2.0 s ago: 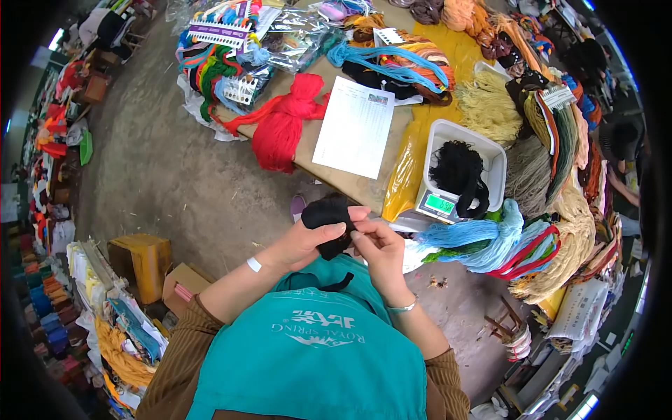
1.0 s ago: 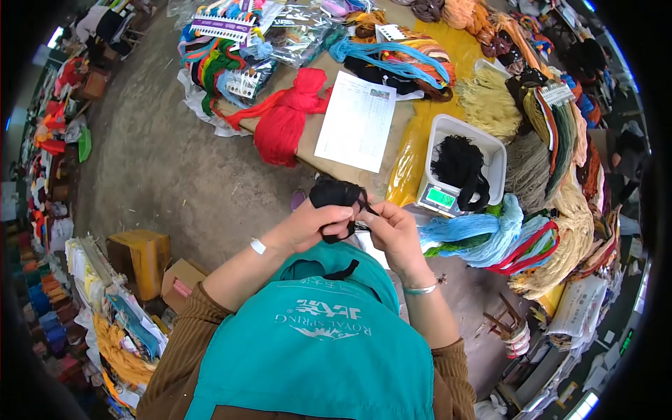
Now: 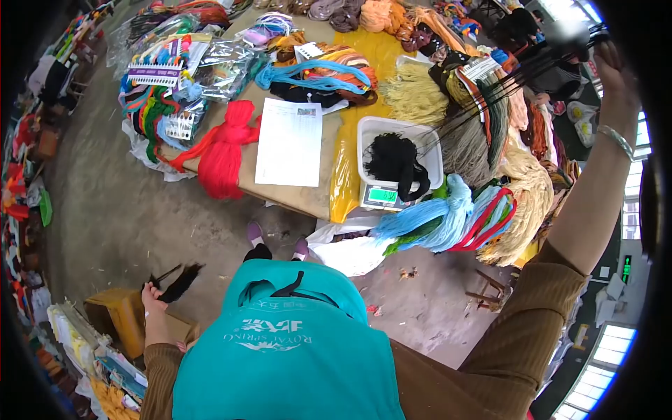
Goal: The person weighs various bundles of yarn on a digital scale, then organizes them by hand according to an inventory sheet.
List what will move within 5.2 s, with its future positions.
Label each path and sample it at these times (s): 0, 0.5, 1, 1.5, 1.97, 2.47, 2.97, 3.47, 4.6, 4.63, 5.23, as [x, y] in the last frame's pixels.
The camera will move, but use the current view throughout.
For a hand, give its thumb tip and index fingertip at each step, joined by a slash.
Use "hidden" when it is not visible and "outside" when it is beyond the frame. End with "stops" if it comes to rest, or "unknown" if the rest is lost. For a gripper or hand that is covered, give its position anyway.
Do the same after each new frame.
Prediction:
thick black yarn bundle: [176, 283] [187, 289] [201, 261] [200, 264] [209, 266] [207, 255] [183, 233] [135, 225] [221, 211] [222, 211] [229, 207]
thin black yarn bundle: [396, 163] [396, 163] [396, 163] [396, 163] [396, 163] [398, 161] [549, 171] [287, 227] [267, 240] [268, 240] [287, 240]
left hand: [145, 282]/[149, 284] [152, 285]/[155, 289] [167, 262]/[169, 267] [172, 253]/[175, 260] [176, 257]/[179, 264] [186, 247]/[190, 255] [145, 218]/[151, 226] [157, 244]/[170, 256] [249, 230]/[258, 226] [251, 230]/[259, 227] [248, 211]/[255, 224]

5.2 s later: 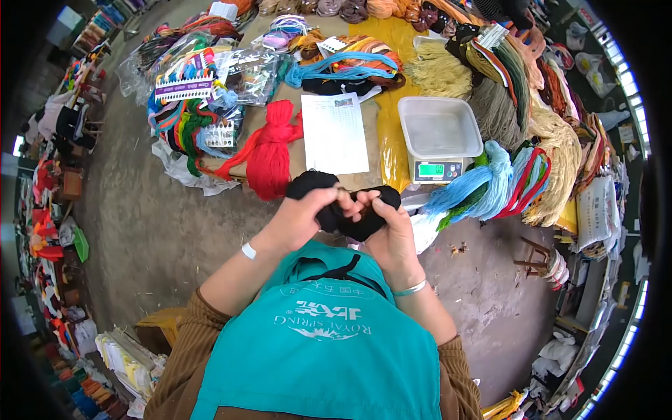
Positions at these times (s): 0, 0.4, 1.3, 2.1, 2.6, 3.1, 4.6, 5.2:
thick black yarn bundle: [313, 189] [225, 195] [207, 240] [296, 220] [363, 276] [317, 207] [290, 203] [293, 198]
thin black yarn bundle: [370, 214] [427, 230] [406, 234] [310, 261] hidden hidden [326, 224] [329, 221]
left hand: [333, 190]/[341, 201] [116, 184]/[116, 189] [138, 210]/[151, 206] [357, 262]/[329, 274] [356, 267]/[347, 253] [351, 216]/[350, 232] [337, 205]/[338, 192] [331, 221]/[327, 234]
right hand: [378, 202]/[373, 196] [496, 233]/[492, 235] [458, 239]/[463, 233] [309, 233]/[298, 218] [265, 250]/[266, 246] [331, 230]/[340, 204] [355, 196]/[345, 171] [345, 231]/[344, 227]

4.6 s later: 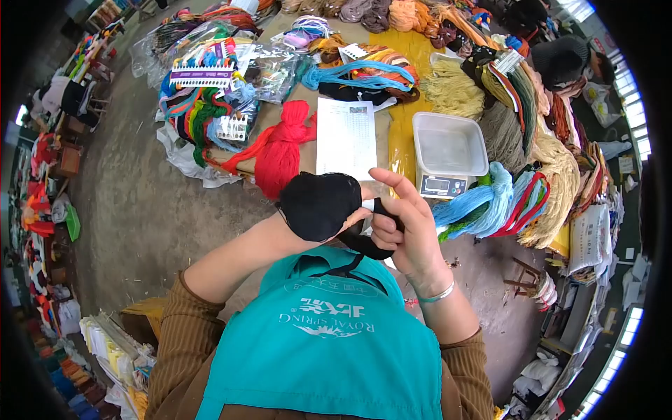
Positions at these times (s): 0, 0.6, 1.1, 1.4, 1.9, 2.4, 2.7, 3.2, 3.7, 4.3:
thick black yarn bundle: [318, 205] [325, 200] [327, 210] [329, 204] [342, 205] [371, 220] [349, 213] [324, 205] [339, 241] [347, 249]
thin black yarn bundle: [380, 229] [402, 226] [388, 228] [383, 231] [383, 237] [371, 264] [421, 270] [529, 218] [525, 200] [525, 200]
left hand: [364, 211]/[367, 198] [362, 226]/[355, 238] [370, 222]/[360, 233] [367, 218]/[367, 230] [371, 225]/[376, 234] [382, 244]/[395, 243] [327, 208]/[345, 209] [301, 209]/[332, 210] [358, 272]/[390, 268] [395, 278]/[405, 246]
right hand: [385, 204]/[375, 179] [371, 237]/[371, 233] [377, 225]/[387, 209] [376, 228]/[389, 205] [382, 235]/[391, 210] [406, 261]/[407, 239] [492, 274]/[491, 264] [579, 175]/[588, 168] [317, 247]/[291, 223] [341, 227]/[330, 210]

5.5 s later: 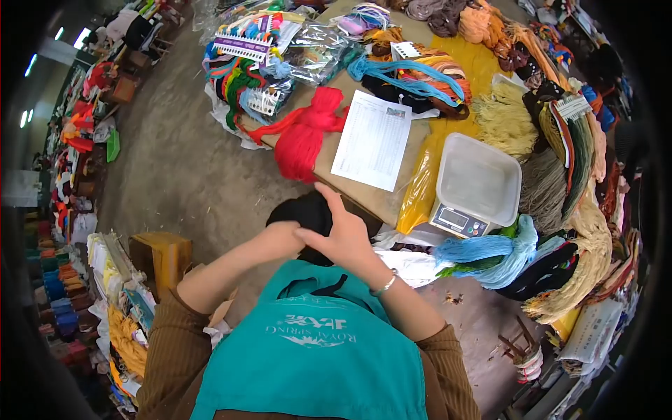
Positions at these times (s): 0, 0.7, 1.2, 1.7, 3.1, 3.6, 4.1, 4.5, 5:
thick black yarn bundle: [304, 218] [317, 215] [266, 216] [234, 218] [308, 121] stops
red yarn bundle: [306, 134] [306, 134] [306, 134] [304, 128] [395, 237] [449, 285] [506, 325] [537, 275] [539, 258]
left hand: [306, 232]/[308, 228] [279, 201]/[289, 189] [216, 198]/[223, 185] [196, 202]/[197, 195] [347, 147]/[362, 141] [456, 255]/[465, 251] [525, 285]/[527, 272] [535, 278]/[541, 265] [540, 266]/[554, 250]
right hand: [306, 230]/[325, 184] [335, 224]/[350, 192] [287, 147]/[301, 144] [308, 120]/[323, 126] [370, 229]/[386, 205] [454, 296]/[465, 270] [492, 346]/[495, 318] [534, 275]/[532, 265] [527, 254]/[528, 248]

